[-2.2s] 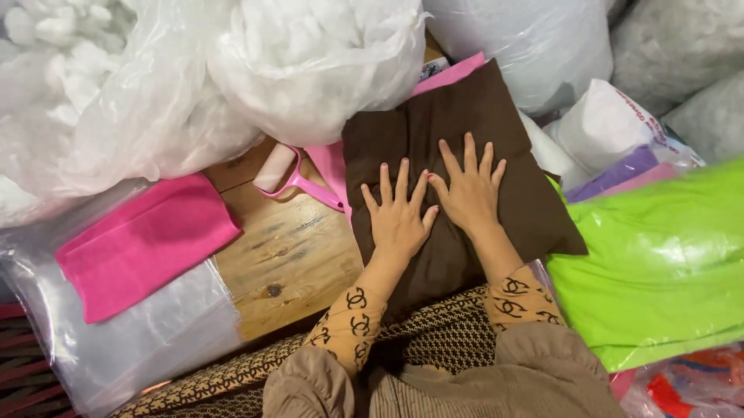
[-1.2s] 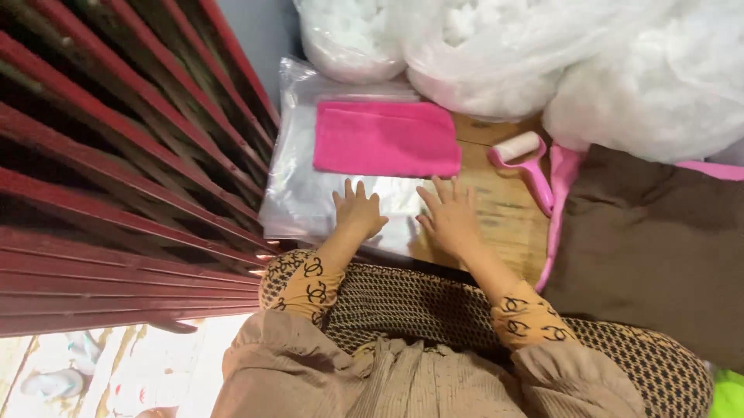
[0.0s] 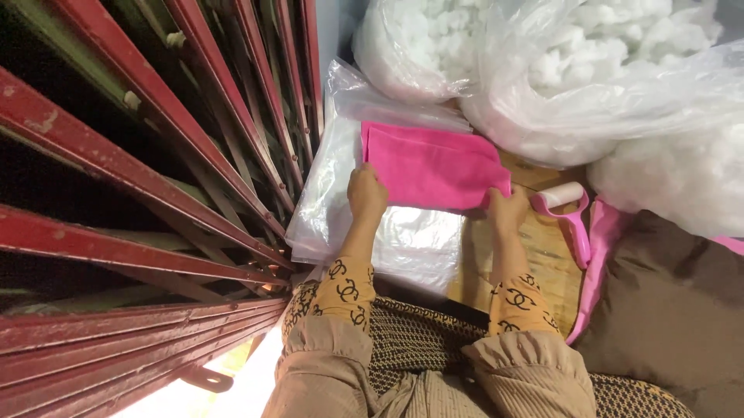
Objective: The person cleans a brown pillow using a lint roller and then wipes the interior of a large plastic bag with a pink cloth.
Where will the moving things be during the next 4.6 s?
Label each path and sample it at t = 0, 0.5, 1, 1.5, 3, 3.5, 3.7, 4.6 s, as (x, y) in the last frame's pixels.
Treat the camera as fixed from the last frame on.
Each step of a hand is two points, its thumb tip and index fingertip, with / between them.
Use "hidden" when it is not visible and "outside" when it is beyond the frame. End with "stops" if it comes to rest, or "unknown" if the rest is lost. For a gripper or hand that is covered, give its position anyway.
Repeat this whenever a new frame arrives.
pink cloth: (435, 166) (397, 163) (431, 157) (490, 241) (428, 182) (442, 179) (438, 184) (459, 194)
clear plastic bag: (384, 192) (384, 192) (384, 192) (384, 192) (384, 192) (384, 192) (384, 192) (407, 192)
left hand: (374, 186)/(376, 181) (384, 172)/(372, 169) (405, 197)/(382, 169) (441, 259)/(422, 217) (363, 179)/(341, 164) (405, 177)/(389, 156) (398, 190)/(384, 174) (372, 133)/(358, 116)
right hand: (491, 191)/(502, 190) (384, 208)/(402, 159) (445, 198)/(432, 160) (525, 251)/(521, 240) (401, 197)/(398, 178) (412, 203)/(416, 179) (412, 205)/(414, 183) (461, 169)/(472, 154)

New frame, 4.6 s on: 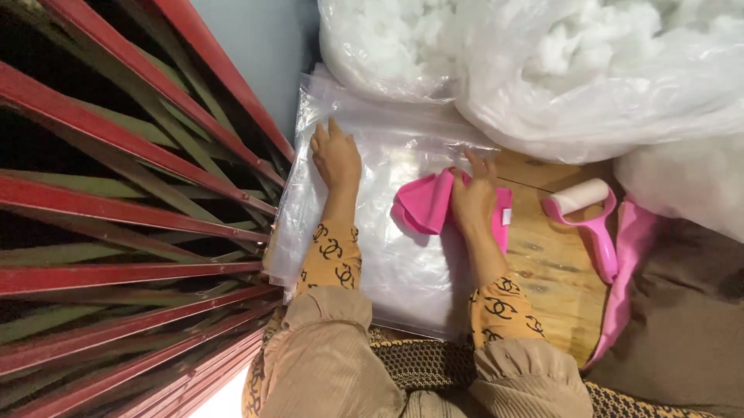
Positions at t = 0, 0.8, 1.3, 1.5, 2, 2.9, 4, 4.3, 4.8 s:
pink cloth: (449, 204) (449, 203) (458, 213) (543, 302) outside (574, 264) (467, 315) (451, 293) (485, 288)
clear plastic bag: (386, 209) (388, 212) (395, 218) (466, 298) (596, 393) (471, 243) (446, 237) stops
left hand: (348, 138)/(331, 121) (336, 114)/(325, 98) (344, 147)/(342, 146) (484, 246)/(493, 253) (378, 352)/(380, 340) (421, 198)/(397, 157) (472, 329)/(427, 241) (465, 325)/(467, 247) (460, 273)/(427, 215)
right hand: (453, 172)/(465, 153) (458, 168)/(473, 152) (491, 192)/(508, 174) (499, 244)/(584, 201) outside (585, 222)/(601, 207) (513, 298)/(507, 284) (471, 290)/(482, 274) (526, 282)/(530, 263)

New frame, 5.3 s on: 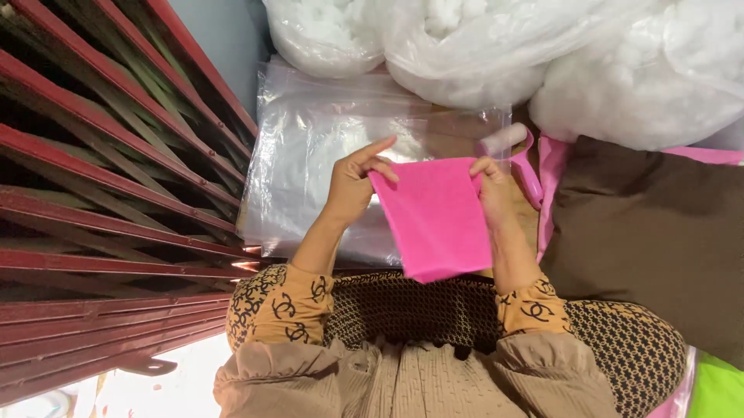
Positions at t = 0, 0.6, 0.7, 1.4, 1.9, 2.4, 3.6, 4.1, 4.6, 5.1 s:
pink cloth: (435, 216) (405, 180) (413, 195) (477, 184) (447, 155) (435, 203) (475, 226) (430, 191) (394, 182) (390, 203)
clear plastic bag: (401, 183) (401, 183) (401, 183) (404, 188) (408, 183) (410, 182) (389, 192) (393, 196) (390, 196) (370, 196)
left hand: (393, 179)/(392, 137) (364, 240)/(383, 233) (367, 244)/(366, 238) (362, 247)/(352, 192) (378, 242)/(358, 187) (375, 245)/(356, 189) (367, 263)/(355, 206) (381, 245)/(368, 201) (382, 241)/(359, 201) (350, 232)/(326, 188)
right hand: (468, 177)/(470, 177) (469, 203)/(452, 190) (474, 214)/(453, 203) (459, 181)/(461, 160) (426, 160)/(418, 141) (410, 216)/(405, 189) (450, 237)/(442, 220) (411, 200)/(408, 178) (376, 200)/(365, 178) (379, 226)/(360, 197)

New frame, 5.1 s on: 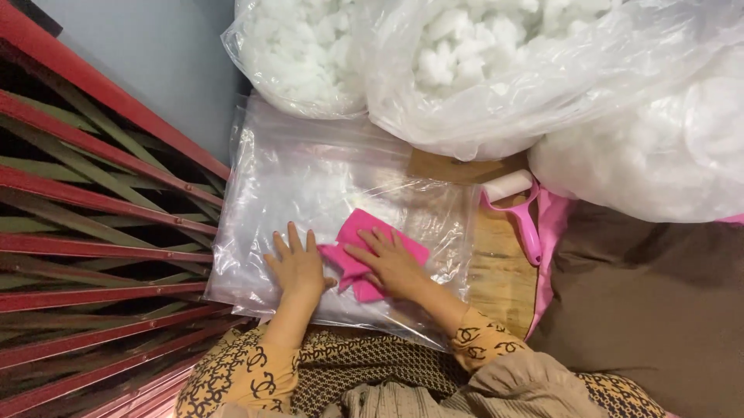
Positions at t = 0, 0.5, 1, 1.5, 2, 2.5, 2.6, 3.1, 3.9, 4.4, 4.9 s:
pink cloth: (375, 253) (389, 240) (428, 226) (463, 252) (475, 238) (440, 187) (398, 186) (367, 193) (471, 272) (447, 287) (366, 263)
clear plastic bag: (355, 246) (352, 242) (347, 242) (349, 243) (349, 244) (352, 249) (353, 248) (351, 250) (397, 200) (370, 238) (367, 228)
left hand: (333, 282)/(308, 234) (390, 305)/(363, 263) (386, 303)/(365, 246) (388, 305)/(368, 248) (390, 309)/(369, 251) (391, 312)/(373, 254) (389, 311)/(374, 253) (387, 316)/(376, 255) (352, 260)/(311, 218) (332, 268)/(301, 232) (318, 301)/(308, 249)
right hand: (364, 277)/(344, 248) (381, 263)/(361, 229) (425, 252)/(416, 221) (450, 275)/(447, 243) (458, 253)/(462, 223) (432, 194)/(432, 174) (392, 197)/(388, 185) (353, 201)/(364, 185) (472, 246)/(482, 239) (462, 274)/(464, 264) (338, 291)/(344, 273)

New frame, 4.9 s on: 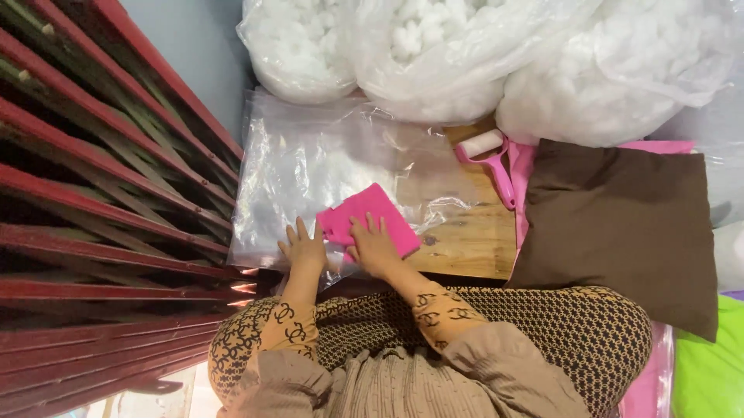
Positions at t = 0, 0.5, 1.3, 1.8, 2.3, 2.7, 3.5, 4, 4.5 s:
pink cloth: (369, 223) (431, 201) (345, 194) (362, 223) (442, 171) (416, 147) (391, 209) (426, 192) (445, 168)
left hand: (328, 266)/(316, 222) (355, 249)/(325, 213) (322, 247)/(304, 206) (314, 236)/(305, 199) (333, 245)/(317, 202) (358, 243)/(334, 209) (348, 257)/(330, 218) (360, 247)/(329, 209) (400, 255)/(377, 222)
right hand: (346, 249)/(350, 234) (413, 206)/(426, 187) (328, 219)/(321, 202) (343, 250)/(336, 230) (459, 161)/(466, 148) (413, 161)/(411, 151) (382, 237)/(370, 210) (412, 210)/(407, 185) (446, 185)/(447, 160)

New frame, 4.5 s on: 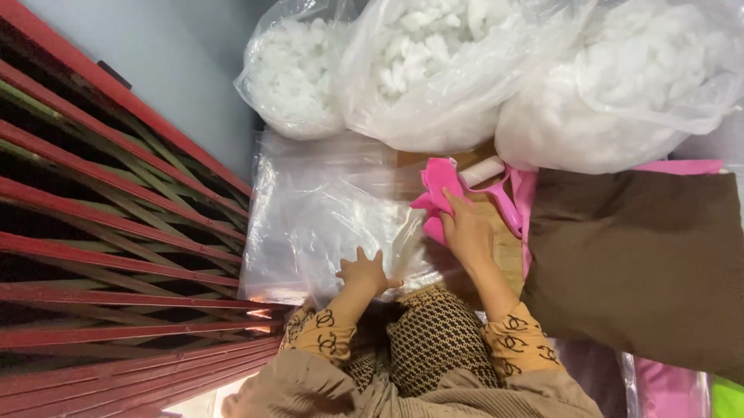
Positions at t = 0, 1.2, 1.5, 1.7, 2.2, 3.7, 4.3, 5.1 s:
pink cloth: (441, 197) (344, 190) (399, 164) (374, 202) (428, 221) (412, 241) (449, 216) (429, 195)
clear plastic bag: (366, 232) (377, 225) (375, 230) (374, 227) (370, 229) (372, 221) (380, 228) (373, 244)
left hand: (397, 285)/(377, 252) (345, 248)/(318, 212) (343, 252)/(316, 213) (357, 250)/(325, 214) (343, 241)/(310, 219) (375, 279)/(352, 232) (420, 275)/(385, 232) (409, 275)/(381, 233)
right hand: (442, 215)/(443, 189) (338, 207)/(328, 190) (391, 169)/(389, 149) (374, 218)/(364, 200) (423, 241)/(416, 220) (399, 261)/(386, 243) (435, 229)/(426, 214) (426, 203)/(417, 186)

